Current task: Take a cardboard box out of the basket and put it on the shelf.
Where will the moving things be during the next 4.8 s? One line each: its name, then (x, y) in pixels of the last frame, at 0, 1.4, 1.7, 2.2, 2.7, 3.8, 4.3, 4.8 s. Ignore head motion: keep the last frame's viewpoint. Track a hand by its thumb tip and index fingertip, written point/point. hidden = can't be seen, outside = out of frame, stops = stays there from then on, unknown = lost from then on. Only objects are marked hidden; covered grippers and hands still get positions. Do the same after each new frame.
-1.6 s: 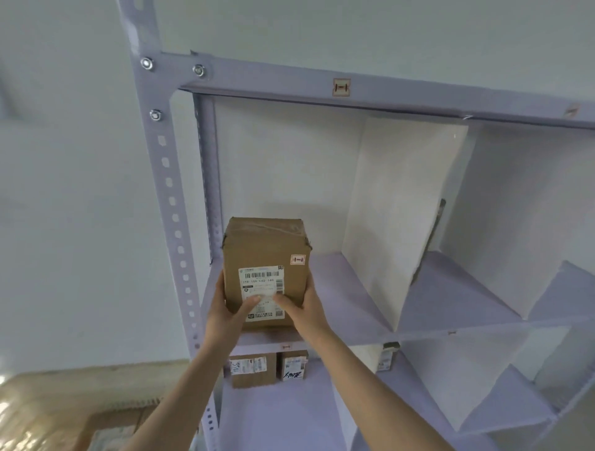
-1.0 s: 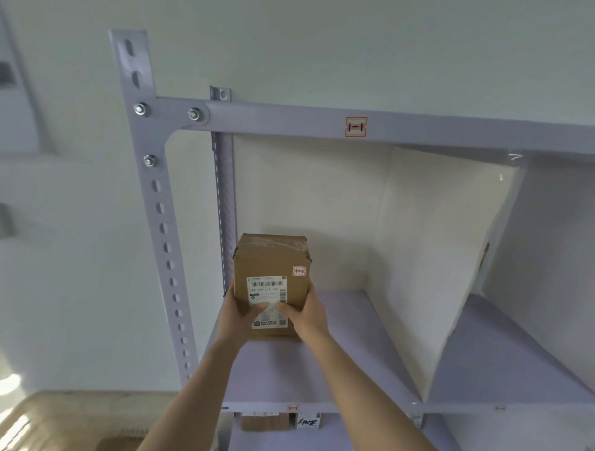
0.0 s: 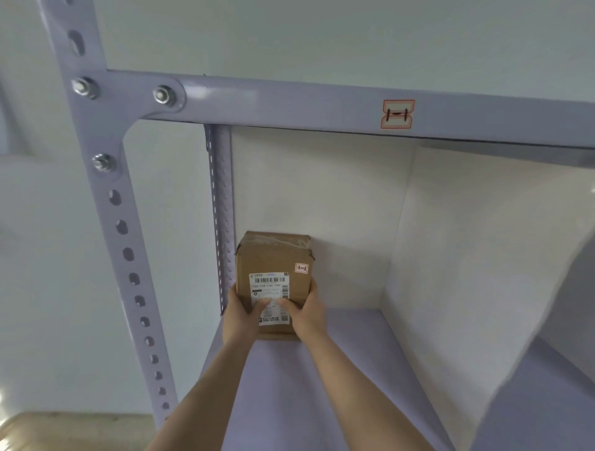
brown cardboard box with clear tape: (274, 284) (289, 287) stops
left hand: (266, 301)/(244, 288) (274, 441)/(251, 380) outside outside outside outside outside outside
right hand: (279, 302)/(301, 278) (301, 428)/(346, 389) outside outside outside outside outside outside

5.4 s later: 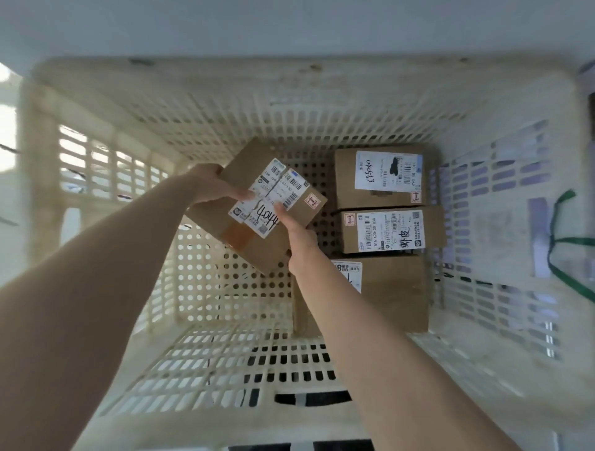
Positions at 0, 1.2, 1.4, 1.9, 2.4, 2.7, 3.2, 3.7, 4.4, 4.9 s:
cardboard box with orange tape marked 4044: (258, 205) outside hidden hidden hidden hidden hidden hidden hidden hidden

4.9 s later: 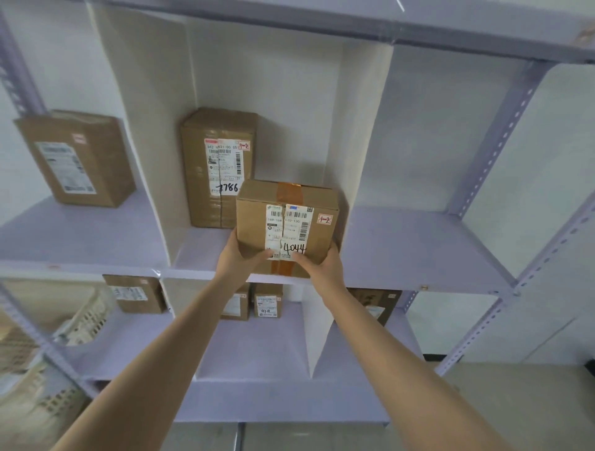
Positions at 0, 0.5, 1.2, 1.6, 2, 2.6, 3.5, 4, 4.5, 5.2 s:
cardboard box with orange tape marked 4044: (286, 228) (299, 219) (306, 206) (303, 201) (302, 199) (300, 197) (290, 177) (290, 177) (290, 177) hidden
left hand: (274, 251)/(248, 227) (280, 227)/(259, 211) (289, 201)/(258, 193) (287, 189)/(258, 194) (288, 187)/(256, 191) (285, 194)/(254, 197) (260, 219)/(249, 211) (114, 310)/(78, 286) outside outside
right hand: (292, 254)/(318, 232) (297, 230)/(321, 218) (299, 206)/(319, 198) (298, 198)/(316, 191) (299, 197)/(316, 190) (298, 196)/(316, 197) (278, 218)/(287, 217) (162, 290)/(180, 263) outside outside

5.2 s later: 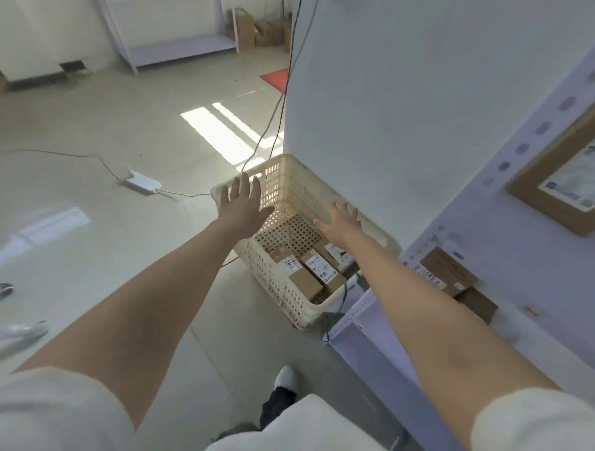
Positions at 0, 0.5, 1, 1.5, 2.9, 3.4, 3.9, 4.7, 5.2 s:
long cardboard box marked 7786: (297, 272) (297, 272) (297, 272) (289, 276) (293, 217) (293, 212) (300, 215) (304, 157) (319, 168)
left hand: (272, 205)/(253, 175) (275, 179)/(268, 162) (278, 218)/(275, 206) (280, 256)/(270, 246) (292, 218)/(284, 217) (291, 214)/(290, 212) (297, 215)/(294, 212) (294, 149)/(307, 151) (308, 162)/(326, 151)
right hand: (313, 219)/(334, 199) (315, 201)/(334, 199) (316, 250)/(327, 260) (301, 279)/(315, 300) (292, 230)/(290, 245) (305, 235)/(316, 256) (300, 216)/(309, 224) (299, 159)/(325, 170) (308, 173)/(353, 181)

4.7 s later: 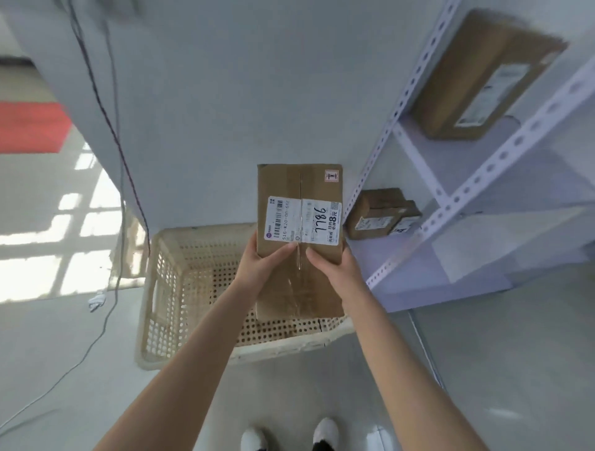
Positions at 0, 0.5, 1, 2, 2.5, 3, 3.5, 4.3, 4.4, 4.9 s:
long cardboard box marked 7786: (299, 242) (413, 256) outside outside outside (566, 105) (540, 84) (516, 72) stops
left hand: (299, 247)/(280, 231) (411, 263)/(384, 232) outside outside outside/(583, 108) (586, 130)/(555, 96) (562, 102)/(533, 86) (535, 83)/(503, 81) (535, 83)/(504, 81) (527, 107)/(488, 107)
right hand: (302, 250)/(319, 232) (421, 273)/(444, 239) outside outside outside (581, 131)/(590, 109) (552, 107)/(561, 93) (532, 91)/(539, 84) (531, 91)/(539, 83) (538, 91)/(538, 87)

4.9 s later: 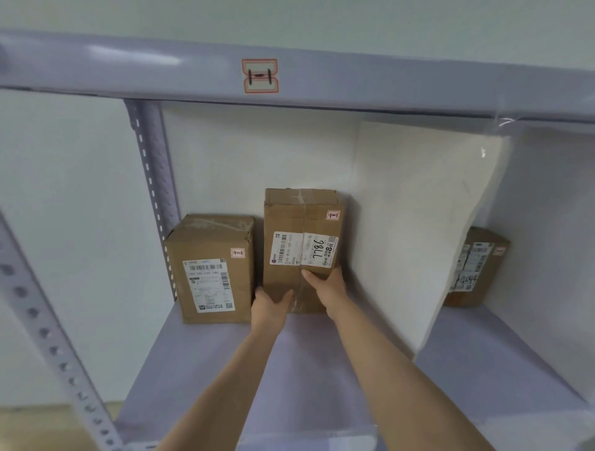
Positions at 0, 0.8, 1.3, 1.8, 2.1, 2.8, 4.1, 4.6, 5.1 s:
long cardboard box marked 7786: (302, 251) (302, 243) (306, 264) (306, 264) (306, 264) hidden hidden hidden hidden
left hand: (291, 289)/(265, 287) (267, 320)/(255, 314) (207, 405)/(198, 367) outside outside outside outside outside outside
right hand: (302, 273)/(319, 265) (301, 304)/(314, 292) (236, 370)/(255, 334) outside outside outside outside outside outside

